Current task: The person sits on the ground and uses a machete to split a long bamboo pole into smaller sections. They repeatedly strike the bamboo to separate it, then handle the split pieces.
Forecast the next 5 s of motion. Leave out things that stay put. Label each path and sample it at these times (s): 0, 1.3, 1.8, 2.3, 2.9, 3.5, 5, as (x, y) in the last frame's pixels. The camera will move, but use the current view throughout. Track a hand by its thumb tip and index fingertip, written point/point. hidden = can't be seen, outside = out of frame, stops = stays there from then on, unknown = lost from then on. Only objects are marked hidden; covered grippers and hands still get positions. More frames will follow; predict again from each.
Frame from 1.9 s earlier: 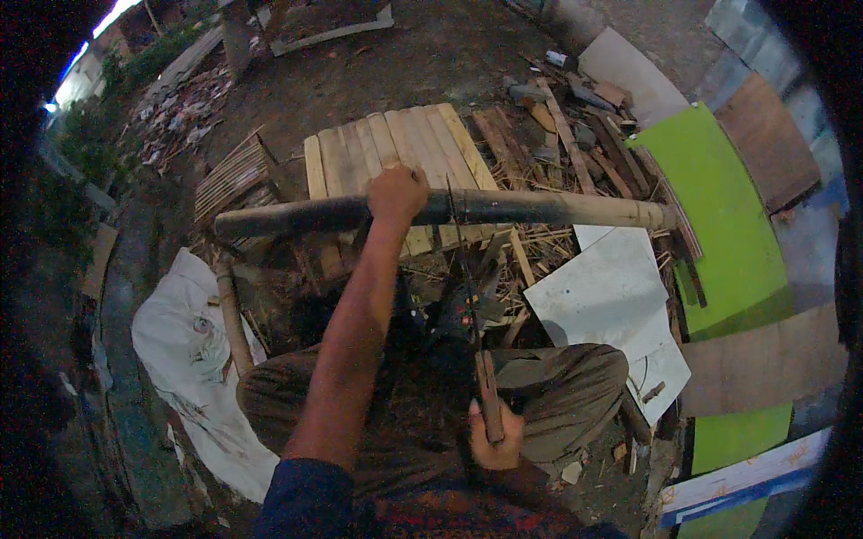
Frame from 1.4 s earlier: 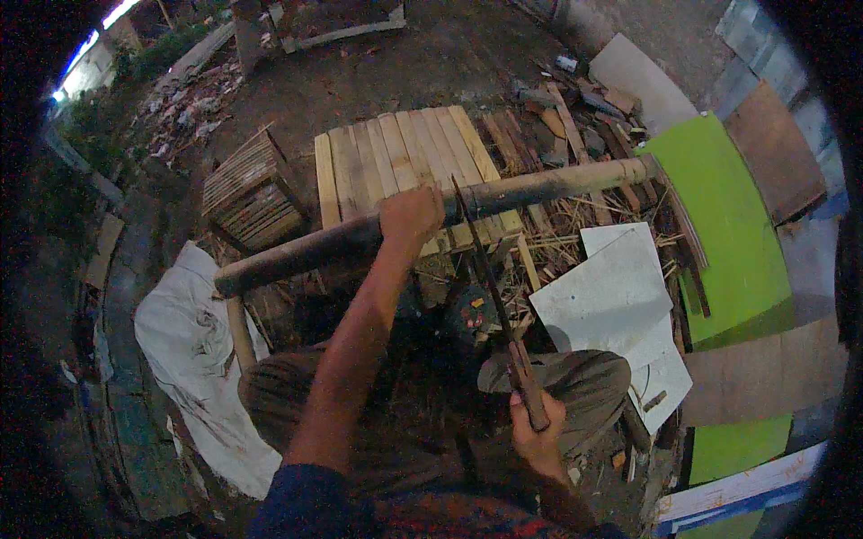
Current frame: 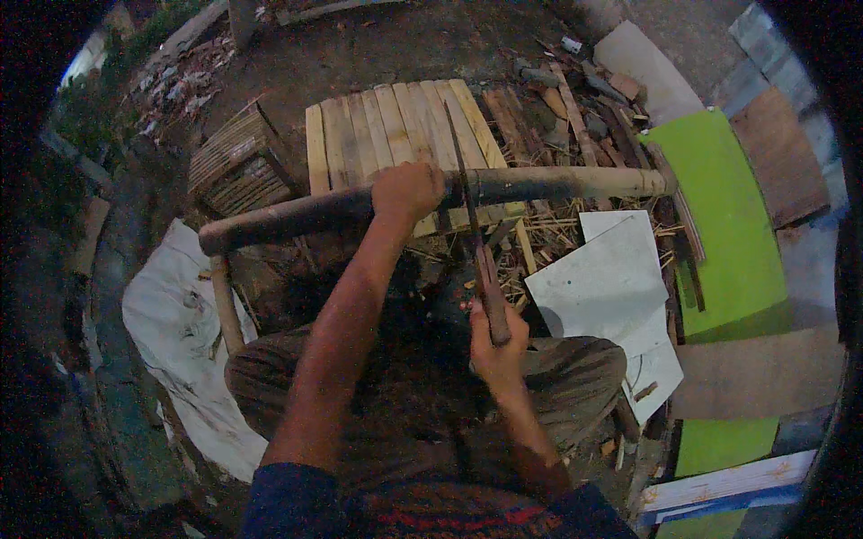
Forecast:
long bamboo pole with a blackened side: (442, 190) (448, 187) (452, 193) (446, 197) (447, 207) (443, 207) (448, 198)
hand saw with wooden handle: (475, 229) (494, 310) (471, 196) (471, 200) (469, 221) (472, 229) (462, 196)
left hand: (435, 169)/(420, 182) (439, 158)/(423, 173) (447, 190)/(430, 175) (445, 180)/(424, 193) (436, 198)/(418, 197) (434, 193)/(420, 197) (431, 177)/(420, 183)
right hand: (476, 310)/(476, 312) (496, 393)/(496, 387) (474, 267)/(474, 276) (477, 269)/(475, 279) (475, 299)/(471, 309) (480, 301)/(477, 301) (448, 270)/(451, 281)

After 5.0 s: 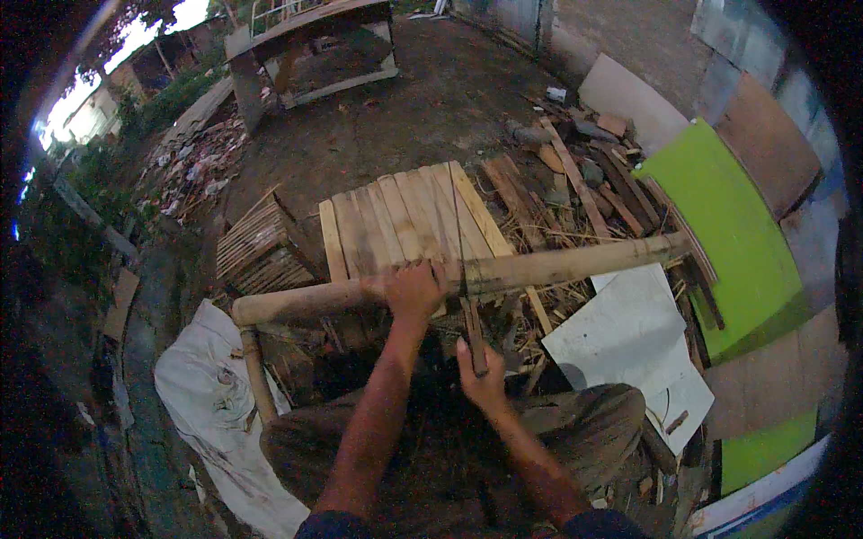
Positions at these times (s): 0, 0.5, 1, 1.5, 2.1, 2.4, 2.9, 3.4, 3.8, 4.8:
long bamboo pole with a blackened side: (453, 279) (473, 284) (481, 261) (497, 257) (494, 237) (494, 256) (490, 249) (492, 250) (495, 260) (502, 266)
hand saw with wooden handle: (464, 276) (496, 281) (511, 253) (533, 255) (525, 230) (522, 235) (511, 219) (516, 233) (570, 234) (525, 264)
left hand: (435, 262)/(427, 268) (468, 284)/(454, 272) (486, 284)/(450, 245) (499, 277)/(467, 250) (479, 242)/(453, 233) (465, 247)/(446, 251) (469, 245)/(454, 245) (463, 241)/(450, 245) (466, 259)/(448, 253) (480, 269)/(464, 258)
right hand: (459, 344)/(464, 353) (500, 338)/(502, 334) (523, 296)/(526, 288) (546, 282)/(542, 286) (536, 255)/(537, 256) (535, 270)/(535, 289) (520, 240)/(523, 264) (531, 259)/(531, 275) (611, 247)/(613, 281) (539, 296)/(540, 317)

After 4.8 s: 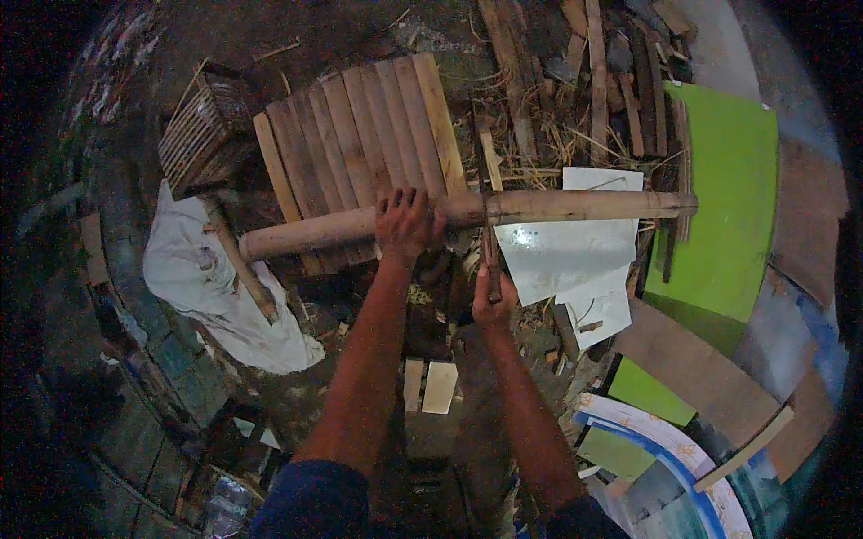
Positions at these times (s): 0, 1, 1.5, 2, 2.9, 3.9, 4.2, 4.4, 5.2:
long bamboo pole with a blackened side: (461, 210) (466, 210) (463, 207) (462, 207) (463, 201) (472, 230) (464, 213) stops
hand saw with wooden handle: (485, 216) (482, 215) (483, 202) (487, 208) (499, 331) (493, 231) (484, 213) (482, 227) (489, 264)
left hand: (437, 210)/(423, 192) (441, 205)/(422, 187) (445, 198)/(425, 185) (446, 195)/(427, 184) (439, 183)/(418, 173) (456, 242)/(437, 216) (441, 240)/(428, 198) (442, 237)/(425, 197) (437, 208)/(426, 198)
right hand: (484, 267)/(481, 278) (475, 262)/(479, 255) (479, 247)/(478, 251) (478, 277)/(479, 273) (508, 405)/(492, 410) (495, 290)/(489, 292) (489, 274)/(485, 285) (490, 278)/(481, 284) (488, 333)/(491, 334)

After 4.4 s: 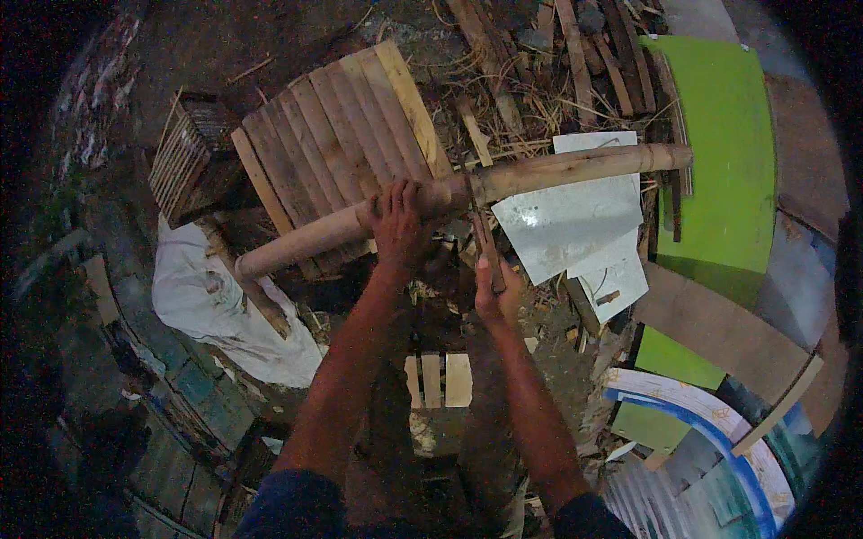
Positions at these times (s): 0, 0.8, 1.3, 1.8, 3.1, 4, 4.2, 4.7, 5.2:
long bamboo pole with a blackened side: (456, 193) (457, 193) (456, 197) (455, 199) (458, 200) (452, 199) (453, 195) (442, 193) (448, 167)
hand saw with wooden handle: (473, 202) (487, 240) (493, 261) (509, 302) (510, 300) (496, 299) (494, 287) (489, 246) (479, 279)
left hand: (436, 221)/(413, 182) (426, 191)/(415, 184) (430, 198)/(416, 187) (436, 199)/(421, 185) (431, 198)/(419, 182) (426, 193)/(416, 179) (429, 189)/(420, 176) (439, 197)/(430, 176) (437, 162)/(420, 158)
right hand: (489, 254)/(481, 262) (495, 312)/(499, 314) (508, 347)/(508, 351) (524, 376)/(521, 378) (517, 356)/(513, 353) (494, 336)/(494, 330) (486, 348)/(486, 341) (463, 324)/(465, 318) (472, 325)/(476, 314)

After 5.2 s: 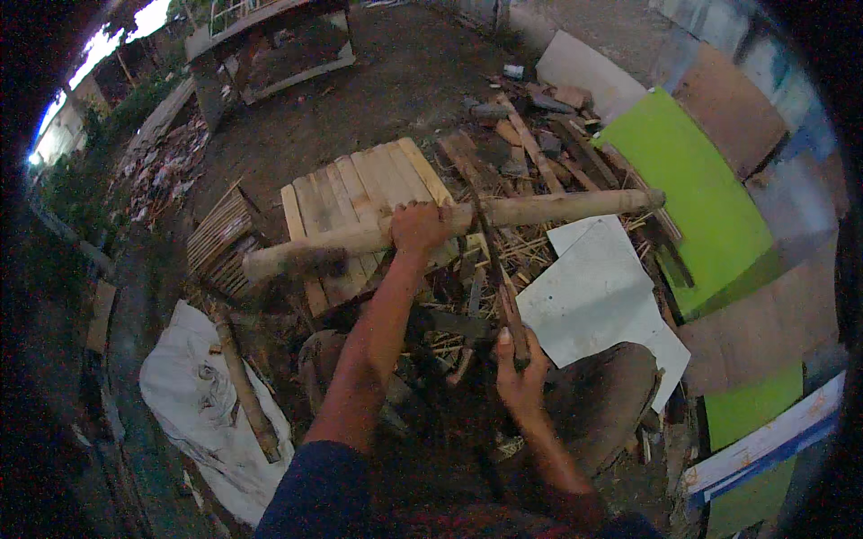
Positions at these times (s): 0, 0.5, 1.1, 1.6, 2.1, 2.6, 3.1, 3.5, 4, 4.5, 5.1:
long bamboo pole with a blackened side: (456, 220) (459, 225) (450, 217) (450, 217) (446, 213) (467, 218) (474, 218) (471, 224) stops
hand saw with wooden handle: (498, 272) (495, 286) (479, 262) (465, 210) (464, 213) (488, 215) (493, 205) (493, 230) (515, 254) (498, 281) (501, 298)
left hand: (446, 210)/(432, 217) (434, 215)/(417, 222) (436, 203)/(422, 213) (438, 207)/(425, 216) (436, 197)/(423, 208) (457, 203)/(439, 213) (457, 201)/(440, 211) (460, 208)/(444, 217) (456, 200)/(436, 208) (459, 197)/(440, 203) (459, 204)/(441, 219)
right hand: (503, 339)/(506, 336) (505, 351)/(504, 357) (483, 321)/(481, 331) (474, 254)/(475, 266) (469, 262)/(469, 266) (487, 273)/(487, 281) (494, 254)/(495, 264) (484, 278)/(487, 280) (508, 308)/(507, 309) (493, 343)/(495, 347) (498, 368)/(498, 362)

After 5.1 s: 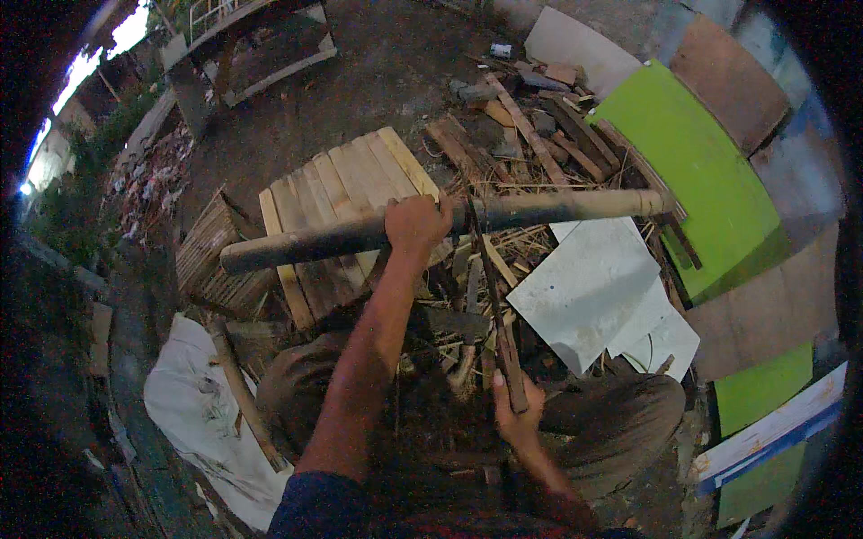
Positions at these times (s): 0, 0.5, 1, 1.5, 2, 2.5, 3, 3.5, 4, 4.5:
hand saw with wooden handle: (494, 299) (489, 279) (484, 267) (482, 224) (502, 258) (516, 286) (520, 289) (504, 290) (489, 293) (491, 304)
left hand: (442, 197)/(424, 214) (433, 194)/(419, 211) (432, 198)/(420, 214) (433, 200)/(420, 216) (433, 184)/(418, 189) (454, 197)/(432, 185) (445, 180)/(423, 184) (445, 199)/(425, 206) (456, 207)/(427, 213) (450, 209)/(427, 219)
right hand: (494, 377)/(495, 369) (502, 355)/(503, 362) (503, 333)/(502, 336) (496, 287)/(496, 299) (501, 327)/(498, 336) (508, 356)/(505, 364) (510, 366)/(511, 370) (499, 368)/(498, 362) (488, 367)/(487, 361) (493, 369)/(490, 375)

